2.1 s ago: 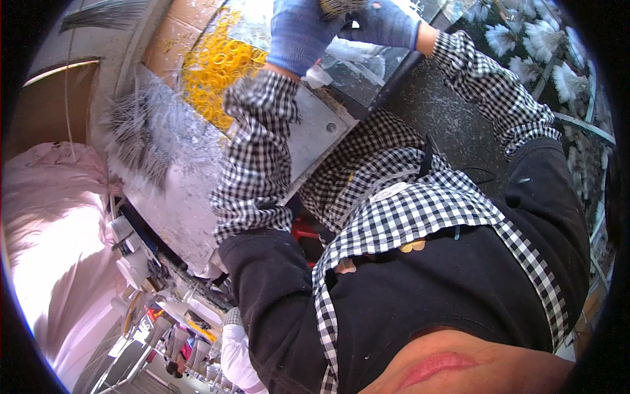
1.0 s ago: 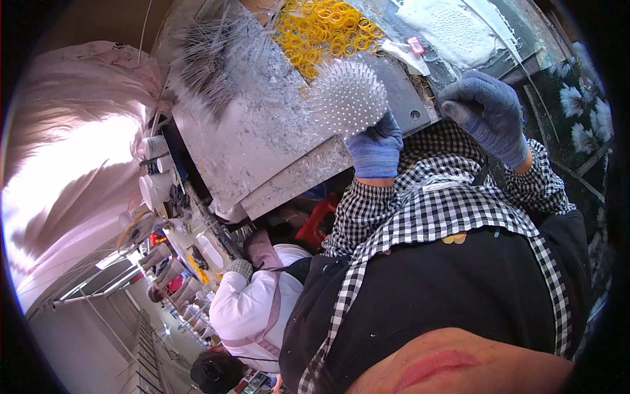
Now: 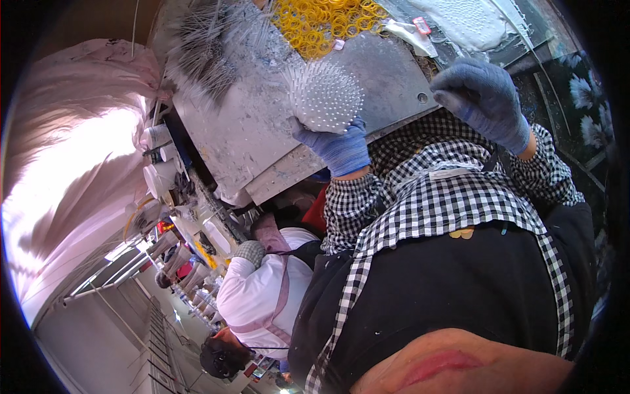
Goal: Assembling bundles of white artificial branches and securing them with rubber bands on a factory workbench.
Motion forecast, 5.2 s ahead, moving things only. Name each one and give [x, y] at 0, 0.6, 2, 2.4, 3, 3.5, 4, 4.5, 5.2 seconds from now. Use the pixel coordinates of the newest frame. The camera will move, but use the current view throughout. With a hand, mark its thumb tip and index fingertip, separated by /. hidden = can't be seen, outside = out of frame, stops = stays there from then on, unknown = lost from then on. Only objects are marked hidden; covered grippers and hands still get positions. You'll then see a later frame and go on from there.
banded bundle of white branches: [324, 96] [361, 93] [420, 24] [444, 12] outside [332, 75] [162, 69] [173, 44] hidden
single white branch: hidden hidden hidden hidden hidden [205, 22] [148, 46] hidden hidden
left hand: [290, 120]/[308, 89] [356, 82]/[348, 54] outside [472, 10]/outside [457, 3]/outside [292, 58]/[309, 38] [135, 64]/[134, 65] [166, 34]/[137, 60] outside
right hand: [441, 96]/[440, 86] [385, 93]/[381, 70] [447, 22]/[442, 11] [452, 20]/[443, 7] [457, 18]/[455, 3] outside [157, 17]/[152, 18] [161, 18]/[158, 16] [314, 84]/[313, 72]

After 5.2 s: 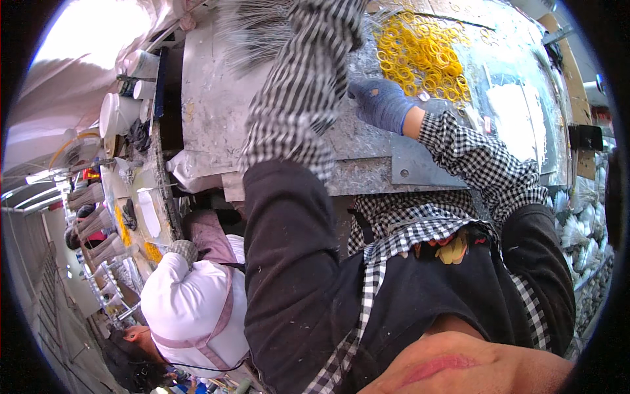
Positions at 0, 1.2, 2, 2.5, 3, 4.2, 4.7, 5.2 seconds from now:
loose bundle of white branches: hidden hidden [280, 61] [278, 102] [293, 130] [401, 161] [385, 170] [370, 151]
left hand: outside [260, 39]/[253, 32] [276, 79]/[262, 61] [276, 125]/[260, 88] [284, 144]/[279, 116] [416, 171]/[420, 151] [394, 161]/[401, 148] [355, 129]/[362, 118]
right hand: [357, 109]/[359, 98] [209, 24]/[194, 25] [259, 30]/[252, 27] [251, 47]/[237, 47] [269, 46]/[267, 45] [424, 122]/[418, 106] [397, 122]/[388, 119] [414, 171]/[415, 165]

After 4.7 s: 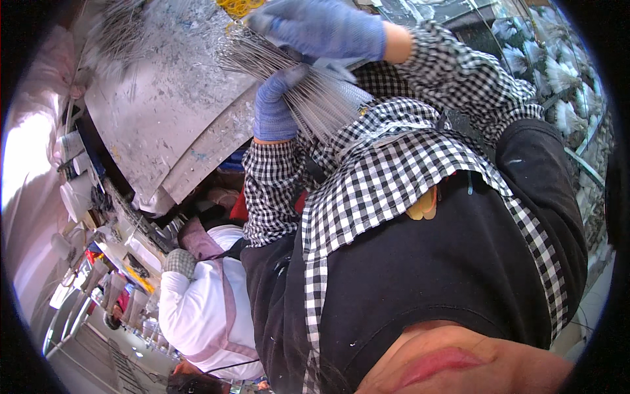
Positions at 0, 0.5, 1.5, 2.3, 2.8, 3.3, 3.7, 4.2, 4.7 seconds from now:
loose bundle of white branches: [295, 87] [261, 76] [197, 99] [240, 44] [247, 56] [242, 57] [216, 50] [238, 32] [258, 19]
left hand: [298, 70]/[305, 50] [228, 64]/[232, 46] [161, 96]/[175, 83] [255, 28]/[225, 15] [202, 45]/[225, 21] [190, 55]/[198, 37] [212, 33]/[210, 19] [344, 24]/outside [303, 7]/outside
right hand: [269, 23]/[264, 27] [338, 69]/[340, 61] [407, 29]/[401, 32] [344, 12]/[325, 2] [306, 7]/[289, 5] [304, 21]/[305, 15] outside [285, 5]/outside [310, 38]/outside

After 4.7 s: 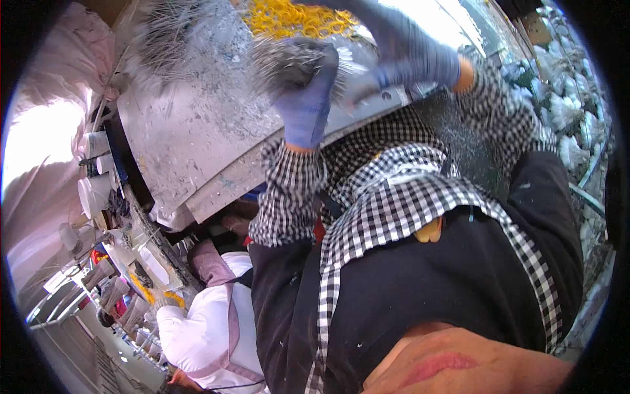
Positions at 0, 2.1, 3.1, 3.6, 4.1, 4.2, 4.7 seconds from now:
loose bundle of white branches: [293, 69] [353, 130] [356, 114] [359, 120] [358, 121] [357, 130] [353, 125]
left hand: [331, 62]/[308, 43] [334, 176]/[332, 174] [352, 155]/[349, 150] [379, 155]/[381, 146] [404, 183]/[388, 150] [376, 169]/[369, 145] [401, 112]/[375, 73]
right hand: [338, 95]/[301, 12] [419, 142]/[410, 123] [394, 147]/[385, 130] [383, 177]/[369, 139] [390, 150]/[378, 145] [390, 177]/[375, 162] [373, 139]/[349, 77]

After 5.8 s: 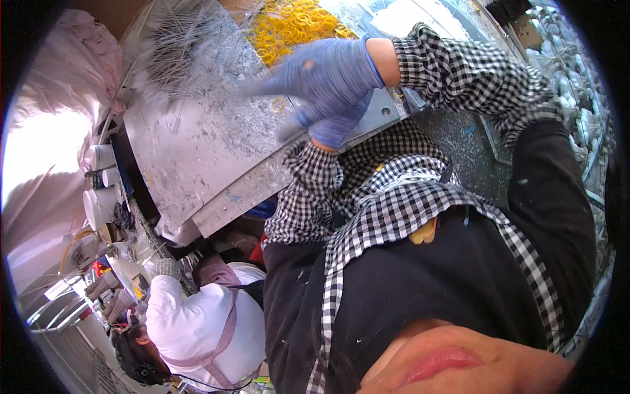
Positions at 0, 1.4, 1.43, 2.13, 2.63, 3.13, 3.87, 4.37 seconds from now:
loose bundle of white branches: hidden [350, 123] [354, 117] [358, 126] [366, 120] [364, 166] [347, 94] [342, 63]
left hand: [368, 79]/[354, 65] [349, 123]/[342, 87] [354, 124]/[343, 81] [383, 166]/[381, 156] [394, 159]/[388, 142] [378, 173]/[367, 139] [389, 97]/[370, 71] [369, 63]/[353, 52]
right hand: [302, 135]/[270, 106] [353, 128]/[336, 75] [355, 128]/[338, 77] [378, 185]/[369, 165] [392, 148]/[373, 148] [397, 200]/[374, 170] [332, 120]/[328, 63] [343, 104]/[331, 53]

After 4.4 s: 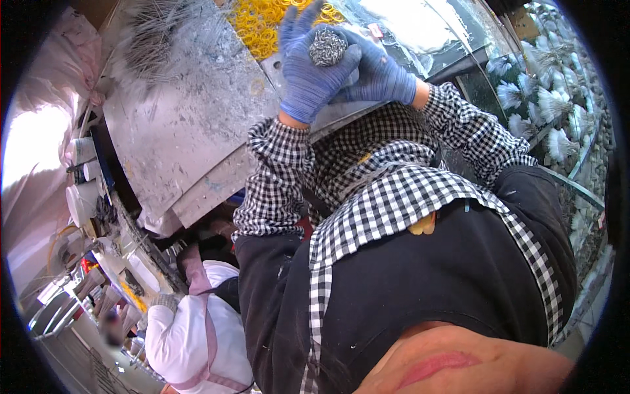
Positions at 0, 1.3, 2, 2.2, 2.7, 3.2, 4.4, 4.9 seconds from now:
loose bundle of white branches: [328, 49] [414, 34] [414, 32] [418, 34] [416, 36] [415, 35] [391, 49] [298, 72]
left hand: [357, 49]/[340, 37] [447, 13]/[460, 8] [455, 9]/[449, 6] [461, 15]/[454, 14] [450, 16]/[447, 6] [468, 22]/[454, 10] [398, 43]/[393, 18] [299, 85]/[288, 67]
right hand: [328, 93]/[317, 38] [389, 50]/[391, 19] [402, 24]/[413, 4] [403, 30]/[413, 7] [403, 27]/[416, 2] [402, 28]/[415, 4] [367, 52]/[362, 13] [260, 48]/[258, 44]

